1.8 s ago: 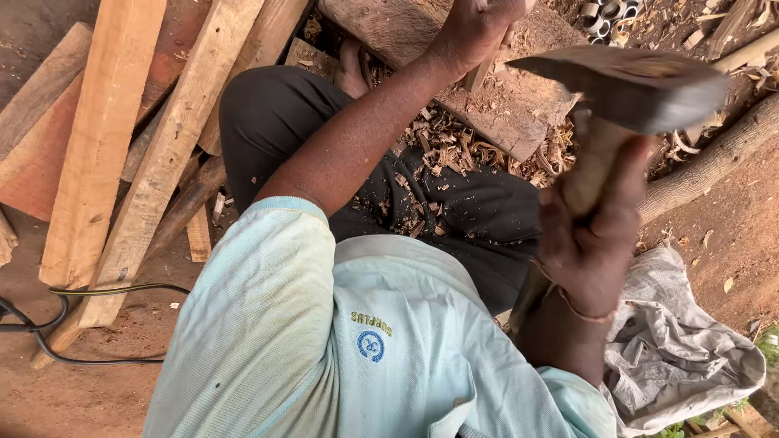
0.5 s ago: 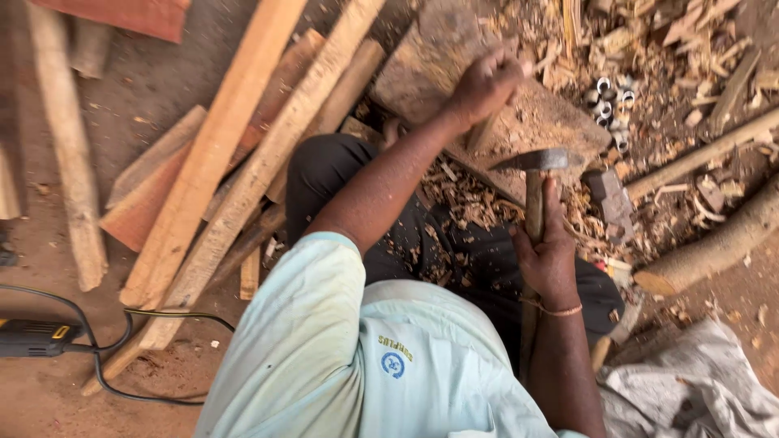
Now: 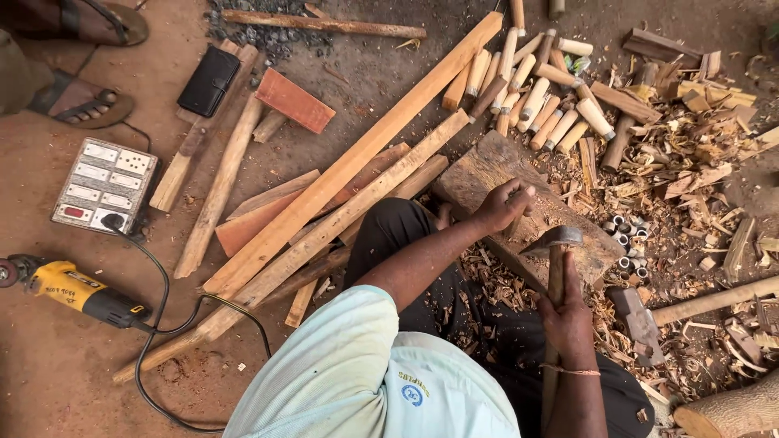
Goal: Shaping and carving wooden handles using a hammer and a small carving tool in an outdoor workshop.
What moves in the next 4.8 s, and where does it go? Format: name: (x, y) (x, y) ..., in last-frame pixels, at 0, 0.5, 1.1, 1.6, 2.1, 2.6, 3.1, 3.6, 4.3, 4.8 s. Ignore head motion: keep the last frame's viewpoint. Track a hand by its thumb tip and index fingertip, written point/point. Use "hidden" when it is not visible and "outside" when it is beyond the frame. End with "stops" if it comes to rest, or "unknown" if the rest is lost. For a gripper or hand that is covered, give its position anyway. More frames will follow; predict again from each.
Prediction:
adze hammer with wooden handle: (556, 277) (549, 268) (549, 268) (547, 259) (544, 259) (541, 256) (544, 256) (551, 266) (541, 266) (544, 265)
short wooden handle blank: (516, 217) (507, 206) (508, 211) (508, 204) (509, 199) (506, 197) (513, 194) (515, 200) (506, 202) (498, 203)
left hand: (531, 192)/(526, 198) (515, 196)/(513, 202) (517, 198)/(515, 202) (515, 196)/(512, 199) (519, 195)/(510, 199) (514, 193)/(507, 193) (519, 191)/(512, 196) (521, 186)/(522, 194) (512, 185)/(510, 195) (498, 187)/(505, 194)
right hand: (537, 297)/(574, 253) (531, 287)/(565, 245) (528, 282)/(564, 242) (535, 278)/(568, 237) (531, 270)/(565, 229) (530, 272)/(563, 230) (533, 274)/(567, 235) (539, 283)/(574, 245) (529, 279)/(566, 237) (531, 280)/(568, 242)

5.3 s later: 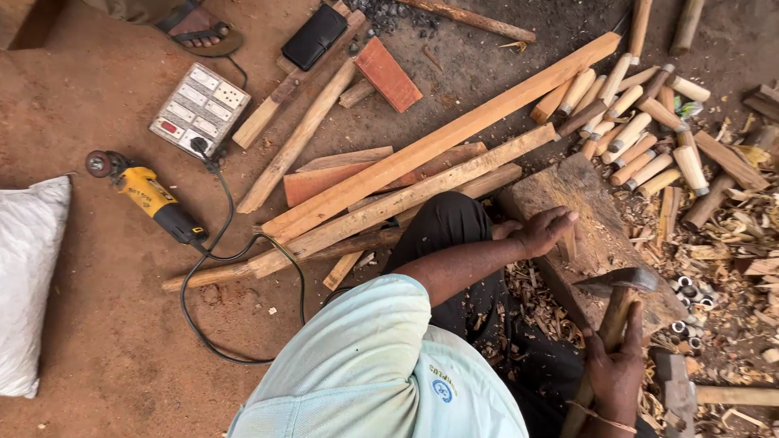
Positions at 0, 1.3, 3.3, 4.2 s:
adze hammer with wooden handle: (615, 320) (602, 322) (636, 342) (636, 342)
short wooden handle blank: (568, 237) (557, 239) (522, 235) (518, 239)
left hand: (572, 220)/(573, 222) (566, 215)/(565, 234) (555, 200)/(548, 213) (554, 209)/(549, 217)
right hand: (586, 333)/(642, 307) (573, 334)/(628, 310) outside outside

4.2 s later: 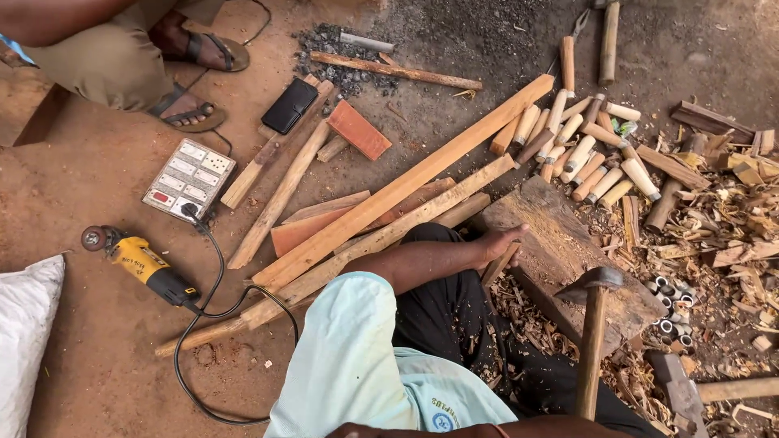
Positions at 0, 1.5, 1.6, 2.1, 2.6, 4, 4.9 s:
adze hammer with wooden handle: (593, 326) (593, 326) (593, 326) (593, 326) (593, 326) (608, 357) (600, 351)
short wooden handle blank: (500, 260) (543, 202) (550, 225) (552, 210) (562, 249) (562, 256) (563, 265)
left hand: (527, 227)/(526, 236) (565, 171)/(569, 190) (579, 191)/(575, 212) (550, 164)/(568, 186) (573, 214)/(582, 234) (576, 225)/(585, 236) (580, 249)/(585, 252)
right hand: outside outside/(363, 405) outside/(339, 432) (481, 416)/(467, 398) (577, 361)/(621, 331) (576, 369)/(632, 336) (569, 365)/(624, 331)

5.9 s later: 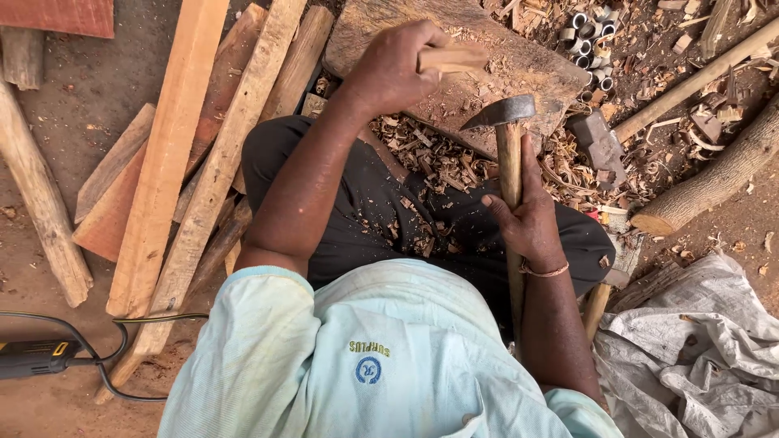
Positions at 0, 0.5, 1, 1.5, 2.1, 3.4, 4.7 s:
adze hammer with wooden handle: (510, 173) (508, 169) (502, 165) (499, 138) (514, 134) (480, 138) (531, 160)
short wooden handle blank: (450, 60) (439, 64) (443, 70) (437, 88) (444, 84) (440, 89) (437, 86)
left hand: (436, 77)/(440, 46) (461, 54)/(459, 40) (459, 33)/(465, 48) (456, 41)/(463, 46) (470, 48)/(460, 50) (470, 50)/(464, 52) (458, 45)/(461, 49)
right hand: (483, 199)/(530, 136) (486, 198)/(528, 140) (490, 198)/(514, 135) (483, 178)/(514, 110) (494, 171)/(522, 92) (486, 173)/(504, 114) (508, 186)/(530, 135)

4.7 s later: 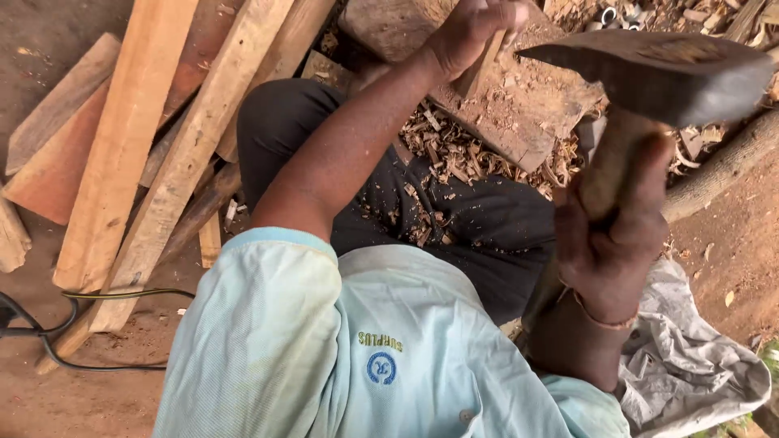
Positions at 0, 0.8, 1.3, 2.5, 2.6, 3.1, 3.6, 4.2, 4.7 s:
adze hammer with wooden handle: (611, 170) (514, 152) (522, 155) (646, 177) (555, 139) (557, 137) (545, 137) (665, 188) (657, 195)
left hand: (522, 15)/(519, 21) (520, 4)/(510, 16) outside/(509, 8) (514, 16)/(502, 32) (515, 12)/(502, 28) (514, 15)/(506, 27) stops
right hand: (568, 190)/(638, 148) (511, 179)/(539, 122) (514, 180)/(553, 120) (576, 206)/(694, 159) (538, 184)/(607, 117) (546, 184)/(624, 121) (544, 181)/(624, 122) (593, 206)/(705, 162) (572, 209)/(679, 157)

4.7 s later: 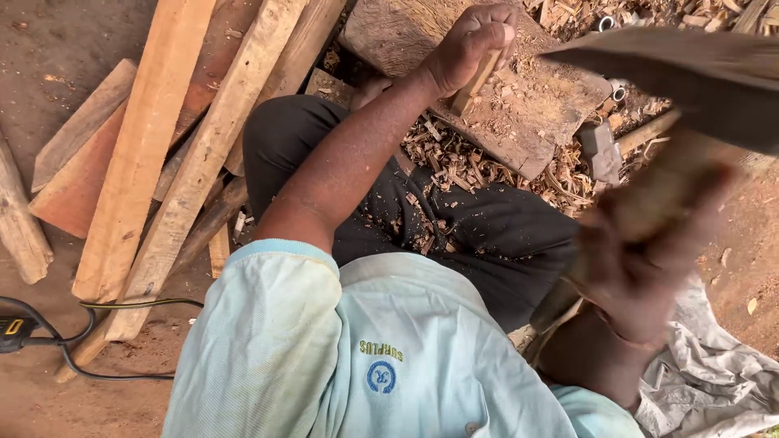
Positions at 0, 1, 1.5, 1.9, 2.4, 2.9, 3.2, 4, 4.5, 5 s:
adze hammer with wooden handle: (651, 195) (624, 193) (612, 182) (696, 210) (524, 166) (518, 147) (667, 196) (519, 165) (539, 160) (525, 159)
left hand: (508, 34)/(501, 47) (510, 34)/(499, 46) (512, 31)/(503, 47) (514, 36)/(505, 40) (503, 3)/(505, 30) (503, 15)/(503, 38) (506, 19)/(503, 42) (499, 4)/(502, 18) (510, 28)/(506, 36) (499, 30)/(490, 46)
right hand: (570, 212)/(668, 156) (556, 211)/(635, 156) (543, 217)/(602, 141) (586, 220)/(695, 170) (508, 194)/(545, 130) (533, 196)/(581, 141) (599, 221)/(730, 172) (508, 186)/(540, 126) (532, 203)/(567, 135) (511, 191)/(550, 122)

